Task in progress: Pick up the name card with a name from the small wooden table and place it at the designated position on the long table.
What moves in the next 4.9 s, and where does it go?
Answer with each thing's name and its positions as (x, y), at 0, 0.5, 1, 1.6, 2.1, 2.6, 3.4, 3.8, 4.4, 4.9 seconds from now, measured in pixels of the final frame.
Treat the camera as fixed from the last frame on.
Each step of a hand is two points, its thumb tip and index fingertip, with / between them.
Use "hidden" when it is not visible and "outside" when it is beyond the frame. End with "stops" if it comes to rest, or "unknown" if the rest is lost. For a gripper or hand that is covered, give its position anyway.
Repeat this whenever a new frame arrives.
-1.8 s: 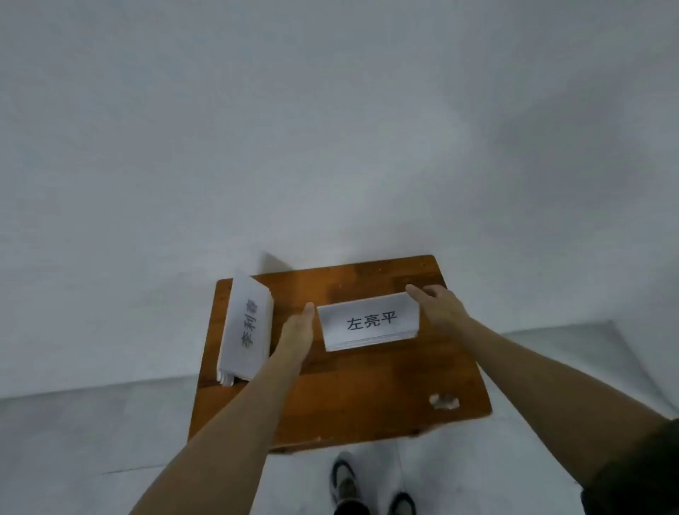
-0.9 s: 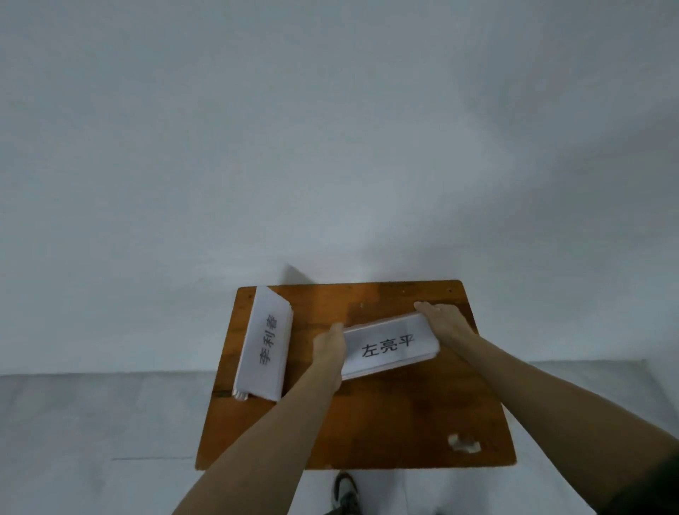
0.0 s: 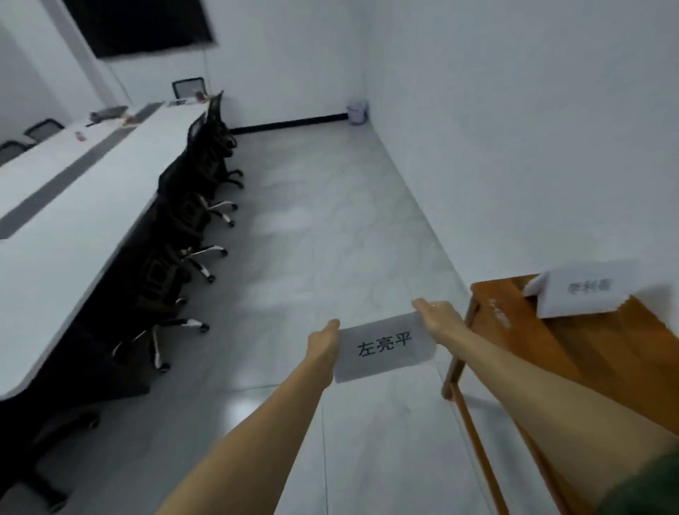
white name card 左亮平: (384, 346) outside outside outside outside outside outside outside outside outside
left hand: (335, 324)/(337, 339) outside outside unknown
right hand: (415, 299)/(417, 321) (53, 455)/(80, 475) outside outside outside outside outside outside outside outside

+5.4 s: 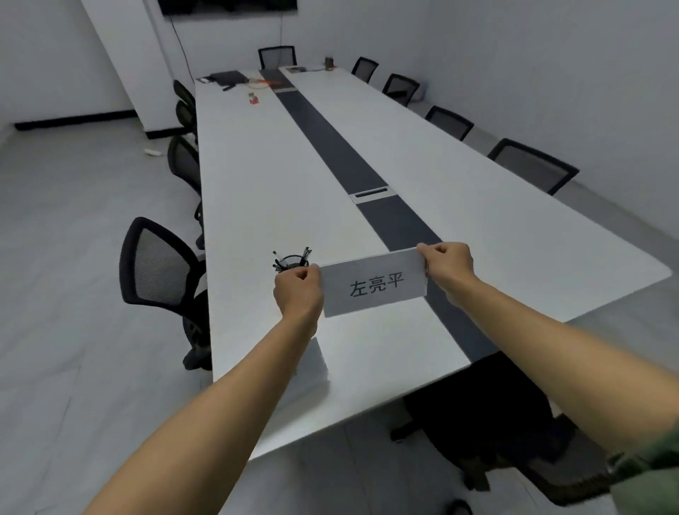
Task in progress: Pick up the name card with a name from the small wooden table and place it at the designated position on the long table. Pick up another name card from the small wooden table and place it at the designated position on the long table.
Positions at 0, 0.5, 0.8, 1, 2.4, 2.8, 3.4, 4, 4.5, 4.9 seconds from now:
white name card 左亮平: (375, 282) (454, 267) (461, 281) (453, 274) (427, 245) stops
white name card 余世芬: (306, 372) (306, 372) (306, 372) (306, 372) (306, 372) (306, 372) (306, 372) (306, 372) (283, 379) (275, 378)
left hand: (313, 270)/(318, 286) (429, 255)/(435, 263) (448, 265)/(445, 269) (443, 257)/(440, 262) (406, 213)/(418, 221) (406, 214)/(417, 221) (397, 256)/(397, 259) (256, 379)/(262, 388) (228, 373)/(234, 384) (224, 372)/(231, 383)
right hand: (421, 244)/(421, 261) (497, 232)/(491, 234) (497, 251)/(493, 252) (487, 248)/(484, 249) (449, 213)/(448, 222) (448, 212)/(447, 221) (447, 223)/(449, 233) (351, 314)/(348, 315) (301, 332)/(316, 344) (289, 335)/(304, 348)

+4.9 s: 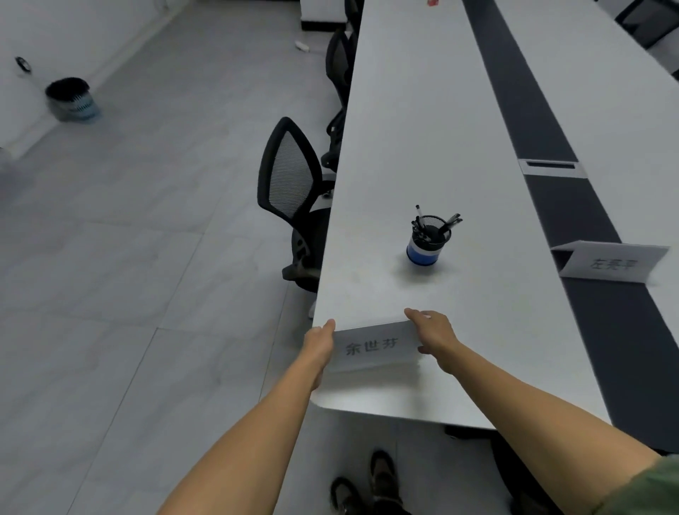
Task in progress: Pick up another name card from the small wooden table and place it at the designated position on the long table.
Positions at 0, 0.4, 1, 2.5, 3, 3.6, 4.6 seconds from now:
white name card 余世芬: (373, 345) (271, 302) (108, 223) (314, 33) (370, 60) (389, 85) (398, 37)
left hand: (330, 320)/(331, 329) (207, 291)/(216, 305) (11, 189)/(27, 210) outside (373, 22)/(365, 26) (400, 49)/(397, 64) (392, 12)/(385, 4)
right hand: (407, 311)/(414, 328) (277, 251)/(291, 258) (96, 166)/(116, 183) (331, 9)/(331, 24) (387, 36)/(386, 53) (403, 62)/(407, 85) (416, 25)/(412, 41)

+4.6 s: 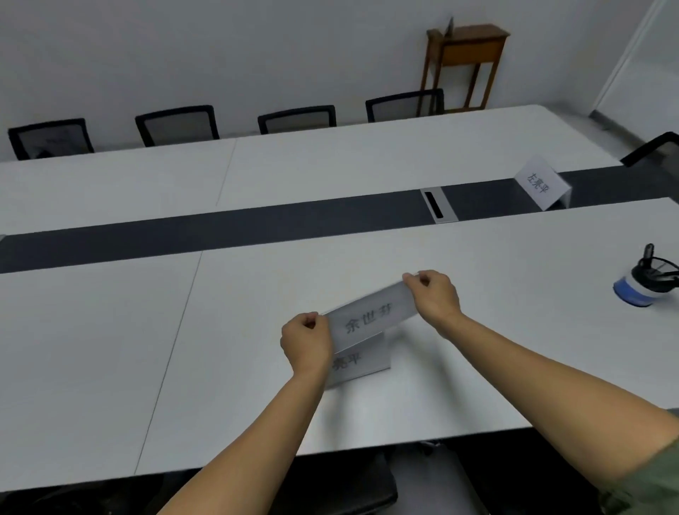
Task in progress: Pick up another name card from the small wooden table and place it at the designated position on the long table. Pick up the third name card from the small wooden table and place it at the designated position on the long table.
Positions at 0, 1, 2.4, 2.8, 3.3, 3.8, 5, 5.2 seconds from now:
white name card 余世芬: (369, 316) (493, 271) (492, 267) stops
white name card 左亮平: (355, 361) (355, 361) (355, 361) (355, 361) (355, 361) (355, 361) (196, 407) (73, 457)
left hand: (317, 327)/(319, 334) (468, 274)/(466, 268) (456, 255)/(453, 259) (449, 255)/(442, 246) (394, 298)/(383, 289) (303, 349)/(286, 350) (125, 414)/(131, 433) outside
right hand: (407, 273)/(411, 287) (520, 241)/(525, 255) (537, 249)/(532, 251) (541, 259)/(541, 249) (510, 298)/(509, 293) (391, 325)/(396, 319) (225, 350)/(242, 364) (104, 388)/(128, 404)

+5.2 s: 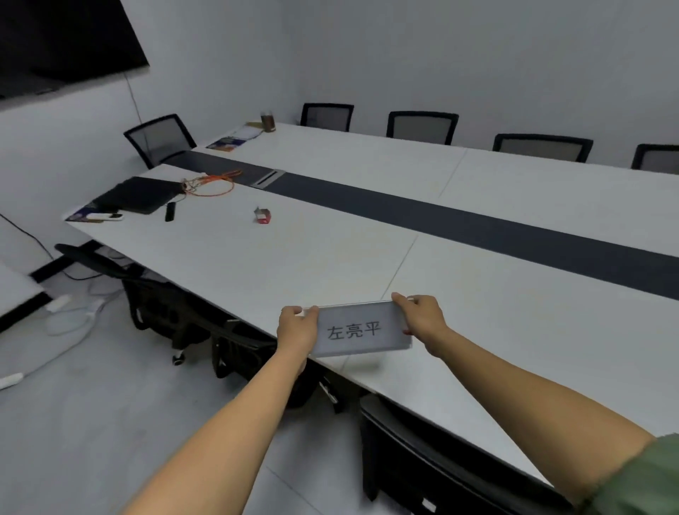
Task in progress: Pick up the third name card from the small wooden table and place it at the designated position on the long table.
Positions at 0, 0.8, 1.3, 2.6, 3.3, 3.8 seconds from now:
white name card 左亮平: (359, 329) (294, 293) (308, 285) (458, 269) (473, 288) (473, 285)
left hand: (311, 305)/(304, 309) (265, 274)/(257, 278) (279, 267)/(273, 271) (423, 246)/(418, 252) (448, 249)/(441, 266) (456, 237)/(459, 257)
right hand: (393, 294)/(401, 314) (321, 271)/(324, 283) (336, 265)/(339, 277) (499, 242)/(501, 255) (517, 263)/(517, 275) (516, 272)/(511, 290)

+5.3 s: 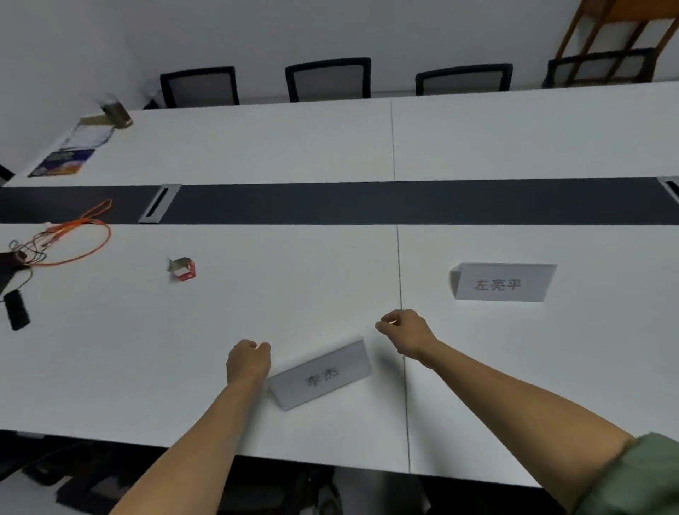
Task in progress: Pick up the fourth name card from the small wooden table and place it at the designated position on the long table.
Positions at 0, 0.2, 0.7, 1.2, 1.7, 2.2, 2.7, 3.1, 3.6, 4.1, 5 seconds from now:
white name card 李杰: (320, 376) (325, 376) (307, 378) (140, 390) (29, 394) (52, 380) (34, 360) (3, 309) (115, 298) (213, 295) (248, 277)
left hand: (264, 349)/(264, 360) (273, 367)/(271, 380) (244, 387)/(239, 383) (37, 426)/(7, 431) outside outside outside outside (30, 295)/(7, 301) (154, 292)/(144, 295) (204, 250)/(210, 266)
right hand: (377, 323)/(380, 324) (354, 336)/(372, 327) (327, 349)/(335, 355) (159, 354)/(186, 343) (16, 365)/(62, 355) (51, 353)/(61, 358) (37, 325)/(52, 334) (9, 270)/(30, 278) (125, 264)/(152, 262) (225, 267)/(248, 262) (260, 254)/(276, 254)

